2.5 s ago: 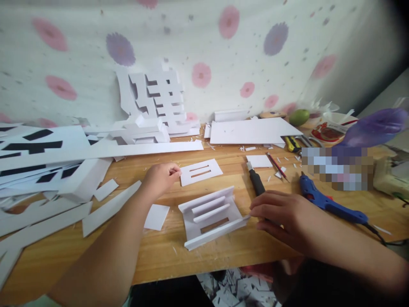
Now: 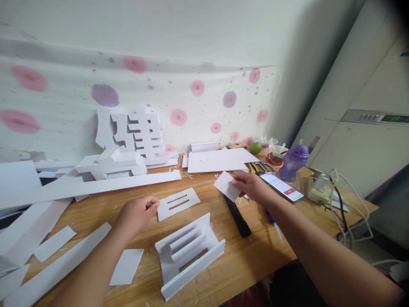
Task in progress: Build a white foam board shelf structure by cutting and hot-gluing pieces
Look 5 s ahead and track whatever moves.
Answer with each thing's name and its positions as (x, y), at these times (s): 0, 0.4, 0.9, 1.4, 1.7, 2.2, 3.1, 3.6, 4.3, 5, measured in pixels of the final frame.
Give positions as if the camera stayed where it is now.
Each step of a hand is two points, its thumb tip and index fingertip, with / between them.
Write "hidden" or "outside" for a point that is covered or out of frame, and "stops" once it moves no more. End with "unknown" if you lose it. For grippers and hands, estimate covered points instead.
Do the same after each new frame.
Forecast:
small rectangular white foam board piece: (228, 185) (196, 203) (181, 212) (184, 216) (185, 218) (188, 214) (189, 213) (189, 213) (198, 241) (193, 248)
left hand: (157, 204)/(158, 209) (172, 210)/(175, 207) (179, 221)/(183, 222) (182, 222)/(181, 230) (181, 221)/(180, 229) (176, 215)/(174, 230) unknown
right hand: (230, 181)/(227, 183) (206, 201)/(197, 187) (183, 215)/(185, 215) (193, 215)/(195, 219) (195, 214)/(199, 220) (200, 207)/(196, 209) (234, 182)/(236, 180) (207, 216)/(199, 212) (214, 227)/(208, 229) (210, 241)/(209, 245)

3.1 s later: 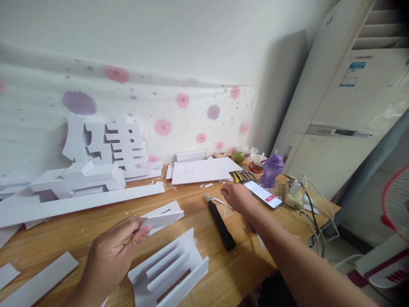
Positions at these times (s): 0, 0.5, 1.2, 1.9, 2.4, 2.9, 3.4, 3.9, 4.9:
small rectangular white foam board piece: (168, 233) (169, 233) (177, 265) (172, 273) (173, 273) (173, 273) (174, 274) (174, 274) (166, 238)
right hand: (218, 193)/(220, 191) (188, 234)/(180, 230) (195, 245)/(189, 249) (192, 262)/(191, 267) (197, 262)/(197, 268) (199, 261)/(193, 263) (198, 261)/(192, 263) (198, 261)/(193, 266) (234, 211)/(236, 213)

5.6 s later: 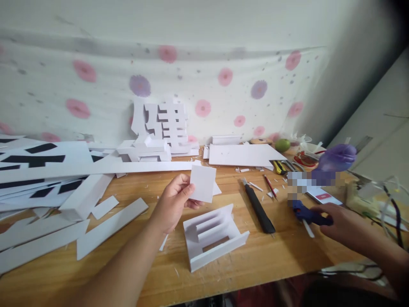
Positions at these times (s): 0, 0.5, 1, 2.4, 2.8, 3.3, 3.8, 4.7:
small rectangular white foam board piece: (203, 183) (205, 195) (213, 205) (213, 207) (213, 205) (213, 203) stops
blue hot glue gun: (310, 215) (326, 214) hidden (285, 237) (288, 237) (290, 235) (289, 235) (292, 236)
left hand: (199, 184)/(196, 187) (202, 194)/(201, 194) (213, 207)/(214, 205) (210, 205)/(213, 205) (208, 202)/(211, 203) (205, 201)/(208, 200) (206, 201)/(208, 200) (204, 201)/(205, 199)
right hand: (325, 215)/(311, 213) (283, 225)/(271, 212) unknown

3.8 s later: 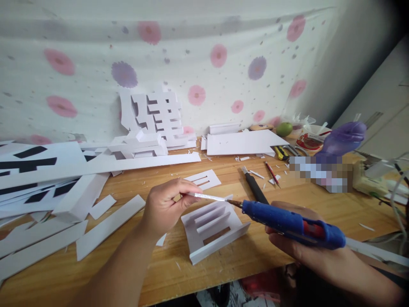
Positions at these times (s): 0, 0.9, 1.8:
small rectangular white foam board piece: (208, 197) (211, 197) (188, 193)
blue hot glue gun: (292, 224) (296, 225) (309, 192)
left hand: (200, 196)/(202, 194) (198, 196)/(199, 194) (183, 181)/(180, 170)
right hand: (270, 233)/(278, 242) (276, 233)/(287, 244) (321, 202)/(309, 187)

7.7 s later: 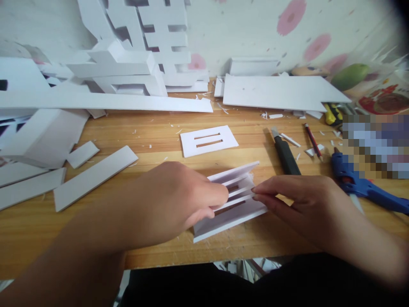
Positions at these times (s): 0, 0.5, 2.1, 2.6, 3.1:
small rectangular white foam board piece: (237, 200) (236, 200) (224, 194) stops
long white foam board strip: (96, 177) (96, 177) (96, 177) (96, 177) (111, 175)
left hand: (204, 210)/(194, 218) (205, 209)/(198, 220) (167, 139)/(165, 138) (112, 160)/(107, 150) (101, 206)/(90, 174)

